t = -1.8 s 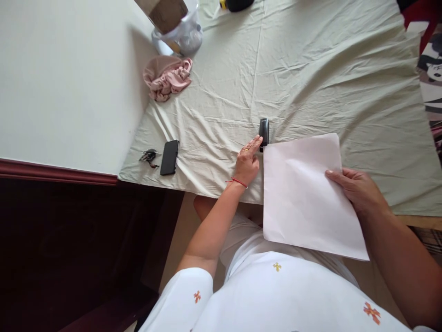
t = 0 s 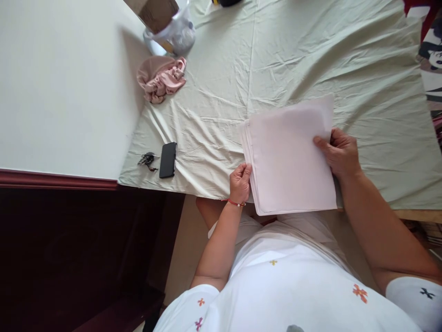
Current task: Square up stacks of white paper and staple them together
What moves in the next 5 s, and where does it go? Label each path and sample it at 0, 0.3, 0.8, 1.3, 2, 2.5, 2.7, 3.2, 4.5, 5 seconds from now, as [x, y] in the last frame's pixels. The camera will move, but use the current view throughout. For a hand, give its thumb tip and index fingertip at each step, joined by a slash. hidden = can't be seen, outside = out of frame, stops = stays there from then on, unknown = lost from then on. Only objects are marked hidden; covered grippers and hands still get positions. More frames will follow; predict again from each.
stack of white paper: [291, 159] [292, 159] [291, 157] [292, 160] [294, 160] [292, 166] [292, 167] [294, 167] [292, 171] [291, 173]
left hand: [252, 166]/[252, 166] [250, 165]/[243, 159] [249, 165]/[250, 163] [255, 168]/[248, 171] [250, 164]/[252, 162] [255, 167]/[251, 168] [256, 168]/[249, 170] [252, 165]/[247, 168] [254, 166]/[253, 162] [251, 165]/[256, 165]
right hand: [314, 139]/[318, 139] [318, 138]/[319, 135] [316, 137]/[318, 137] [318, 136]/[325, 135] [322, 133]/[326, 135] [315, 138]/[319, 140] [317, 137]/[325, 137] stops

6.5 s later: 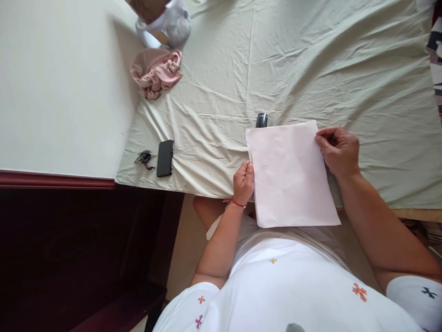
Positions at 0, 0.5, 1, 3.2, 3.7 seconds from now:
stack of white paper: [290, 175] [289, 176] [286, 176] [294, 156] [288, 154]
left hand: [251, 164]/[257, 166] [255, 165]/[255, 173] [254, 164]/[254, 172] [235, 160]/[227, 145] [246, 169]/[241, 161]
right hand: [315, 138]/[316, 136] [320, 134]/[324, 132] [323, 228]/[322, 239] unknown

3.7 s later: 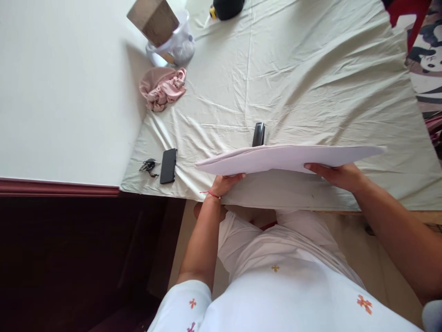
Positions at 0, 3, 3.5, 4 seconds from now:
left hand: [245, 174]/[241, 167] [250, 159]/[262, 143] stops

